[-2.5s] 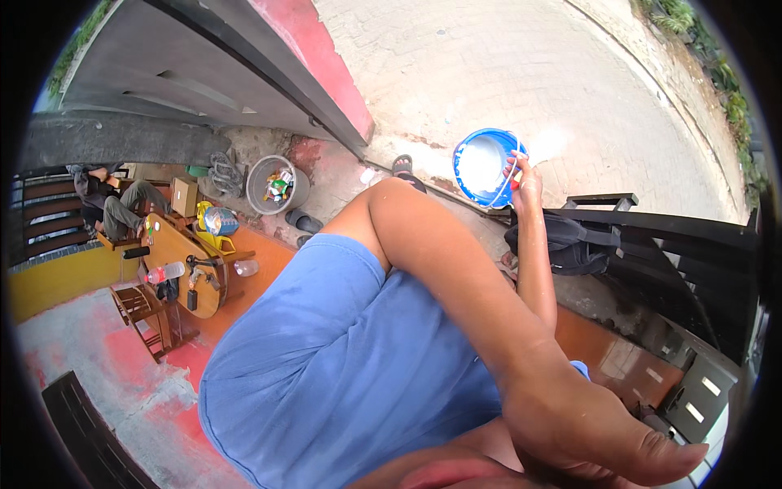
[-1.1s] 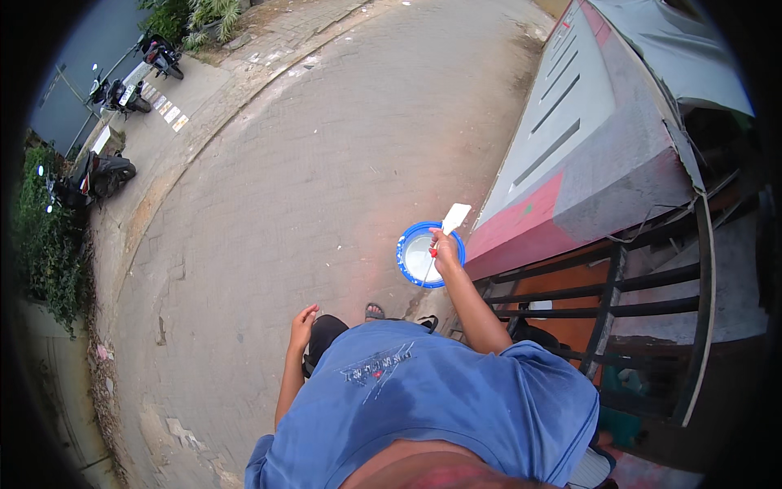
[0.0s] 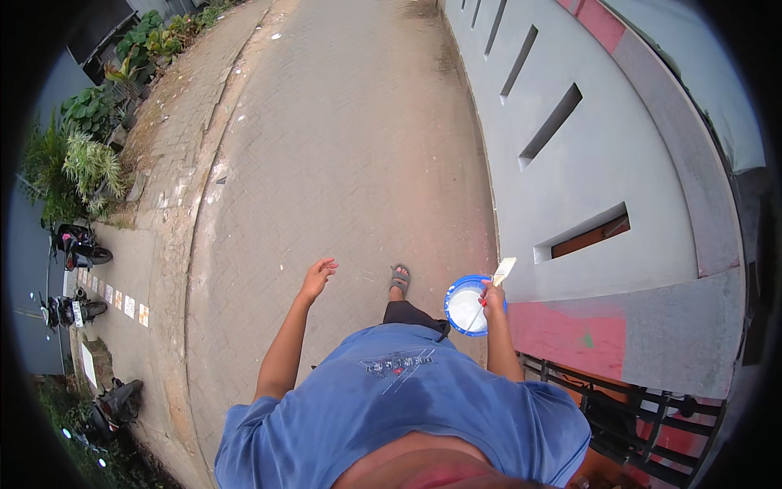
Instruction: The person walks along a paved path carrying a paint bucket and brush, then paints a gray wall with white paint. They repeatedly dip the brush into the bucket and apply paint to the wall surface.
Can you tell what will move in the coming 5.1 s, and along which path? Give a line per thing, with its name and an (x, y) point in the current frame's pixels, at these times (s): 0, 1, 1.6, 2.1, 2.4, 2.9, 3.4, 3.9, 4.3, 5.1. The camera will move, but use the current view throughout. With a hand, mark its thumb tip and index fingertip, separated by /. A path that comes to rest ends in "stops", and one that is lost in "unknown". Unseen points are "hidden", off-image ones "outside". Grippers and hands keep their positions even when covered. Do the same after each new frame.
blue paint bucket: (473, 306) (432, 117) (421, 82) (382, 24) (362, 3) outside outside outside outside outside
paintbrush with red-tipped handle: (499, 278) (465, 104) (438, 67) (401, 14) outside outside outside hidden hidden outside
left hand: (330, 268)/(333, 262) (325, 133)/(328, 134) (358, 41)/(362, 43) (365, 17)/(370, 19) (363, 3)/(367, 4) outside outside outside outside outside
right hand: (484, 279)/(482, 279) (452, 104)/(451, 106) (428, 67)/(427, 69) (393, 15)/(392, 17) outside outside outside outside outside outside

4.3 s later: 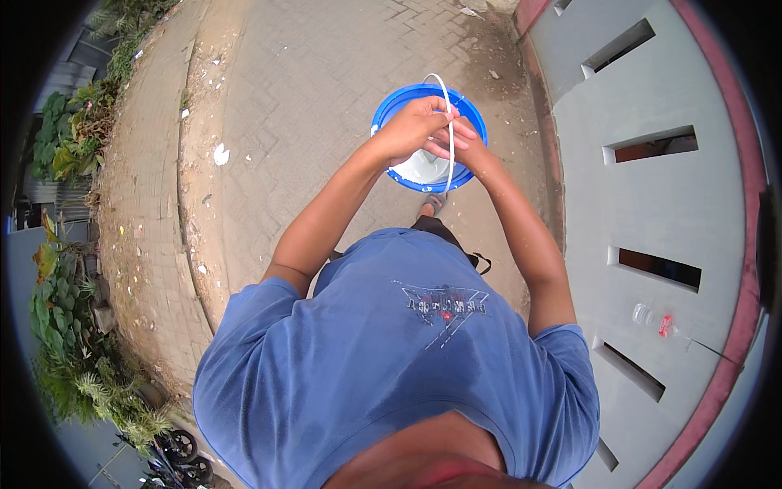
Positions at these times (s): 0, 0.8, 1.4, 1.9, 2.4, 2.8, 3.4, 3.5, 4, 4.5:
blue paint bucket: (429, 138) (490, 12) outside outside outside outside outside stops
paintbrush with red-tipped handle: hidden (521, 34) (545, 17) (560, 4) (550, 4) (566, 4) (604, 18) (621, 12) (603, 14) (610, 17)
left hand: (453, 111)/(457, 118) (504, 2)/(507, 5) outside outside outside outside outside stops
right hand: (432, 136)/(433, 133) (519, 28)/(519, 32) (557, 20)/(553, 23) (569, 8)/(565, 10) (555, 7)/(552, 10) (566, 6)/(565, 8) (606, 18)/(608, 22) (620, 11)/(623, 15) (605, 15)/(608, 18) (607, 16)/(610, 20)

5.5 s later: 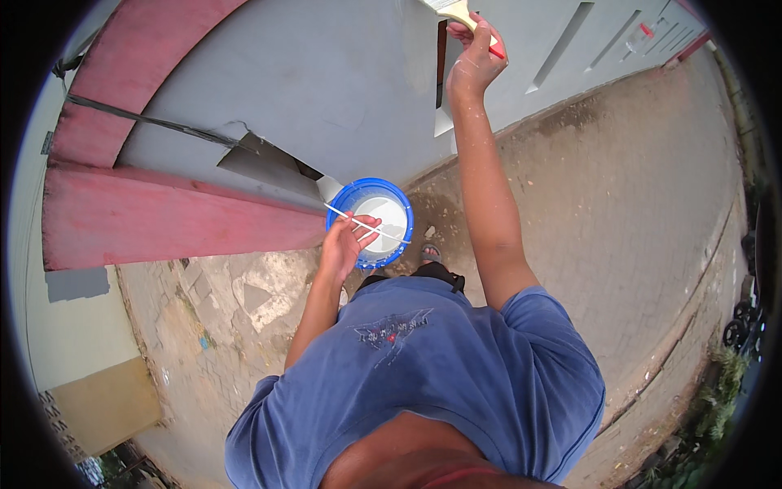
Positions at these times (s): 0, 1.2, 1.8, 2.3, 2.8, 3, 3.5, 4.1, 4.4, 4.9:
blue paint bucket: (369, 224) (350, 244) (312, 255) (303, 262) (303, 265) (304, 271) (315, 287) (296, 316) (269, 325) (257, 328)
paintbrush with red-tipped handle: (462, 16) (438, 43) (438, 66) (448, 103) (419, 181) (366, 224) (367, 253) (342, 274) (308, 289) hidden
left hand: (347, 217)/(355, 212) (329, 237)/(337, 232) (304, 242)/(310, 238) (299, 249)/(304, 244) (298, 250)/(305, 243) (303, 253)/(309, 249) (312, 268)/(318, 260) (290, 295)/(298, 288) (264, 308)/(271, 301) (243, 309)/(251, 299)
right hand: (479, 31)/(468, 23) (453, 56)/(443, 49) (450, 68)/(444, 62) (462, 109)/(458, 103) (439, 183)/(432, 178) (378, 214)/(375, 214) (359, 249)/(364, 250) (341, 271)/(348, 268) (302, 293)/(307, 288) (287, 292)/(284, 289)

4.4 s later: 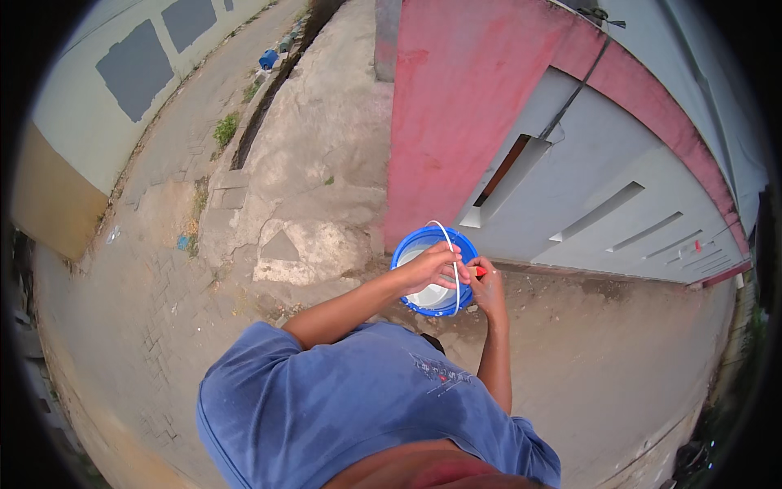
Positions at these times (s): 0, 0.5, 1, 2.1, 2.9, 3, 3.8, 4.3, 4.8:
blue paint bucket: (435, 271) (431, 264) (459, 272) (489, 295) (520, 305) (528, 301) (548, 245) (543, 234) (533, 232)
paintbrush with red-tipped handle: (473, 270) hidden hidden (518, 293) (529, 308) (538, 303) (558, 264) (603, 213) (609, 205)
left hand: (457, 253)/(460, 253) (448, 237)/(455, 236) (475, 244)/(479, 243) (505, 274)/(508, 271) (531, 278)/(534, 279) (538, 267)/(542, 275) (554, 212)/(556, 227) (544, 200)/(545, 212) (532, 200)/(532, 213)
right hand: (466, 269)/(470, 269) (439, 261)/(436, 256) (447, 258)/(443, 256) (511, 291)/(513, 292) (539, 304)/(535, 307) (550, 300)/(544, 302) (572, 267)/(564, 266) (612, 227)/(607, 220) (615, 217)/(612, 211)

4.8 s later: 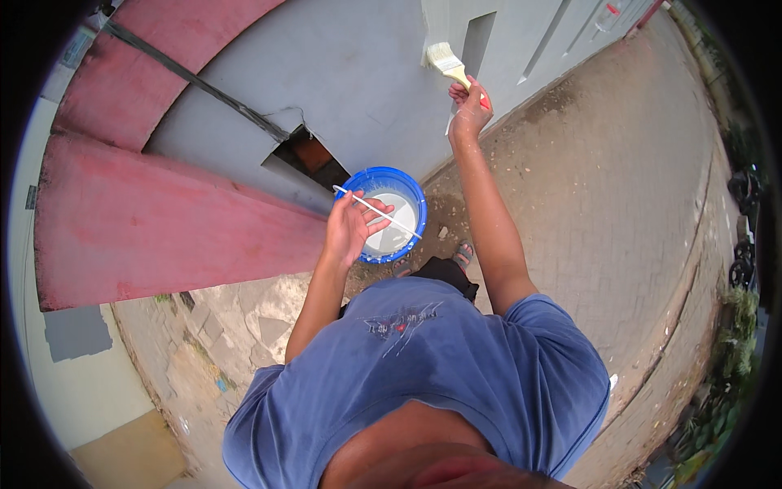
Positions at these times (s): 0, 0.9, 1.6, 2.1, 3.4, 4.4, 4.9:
blue paint bucket: (381, 215) (376, 218) (385, 221) (394, 223) (395, 229) stops
paintbrush with red-tipped handle: (457, 73) (454, 117) (456, 123) (476, 58) (487, 53) (469, 112) (485, 32)
left hand: (347, 189)/(365, 193) (344, 196)/(359, 200) (351, 197)/(367, 202) (360, 201)/(374, 206) (359, 214)/(373, 218) stops
right hand: (477, 82)/(468, 75) (468, 115)/(459, 112) (471, 122)/(464, 118) (497, 73)/(485, 65) (507, 68)/(497, 63) (476, 107)/(472, 107) (503, 47)/(494, 40)

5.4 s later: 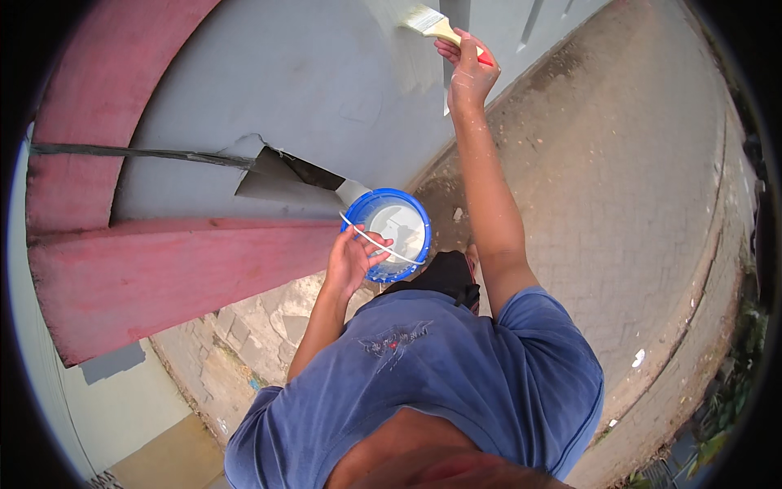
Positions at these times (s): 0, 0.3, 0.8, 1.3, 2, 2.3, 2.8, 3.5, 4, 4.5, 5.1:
paintbrush with red-tipped handle: (445, 32) (443, 76) (442, 1) (435, 89) outside outside outside outside outside (459, 23) (475, 37)
left hand: (349, 224)/(364, 226) (349, 223)/(365, 226) (349, 221)/(365, 223) (352, 218)/(368, 220) (352, 211)/(369, 212) stops
right hand: (464, 43)/(453, 39) (460, 81)/(452, 77) (467, 22)/(451, 15) (445, 86)/(437, 84) outside outside outside outside outside (481, 17)/(469, 14) (492, 32)/(483, 31)

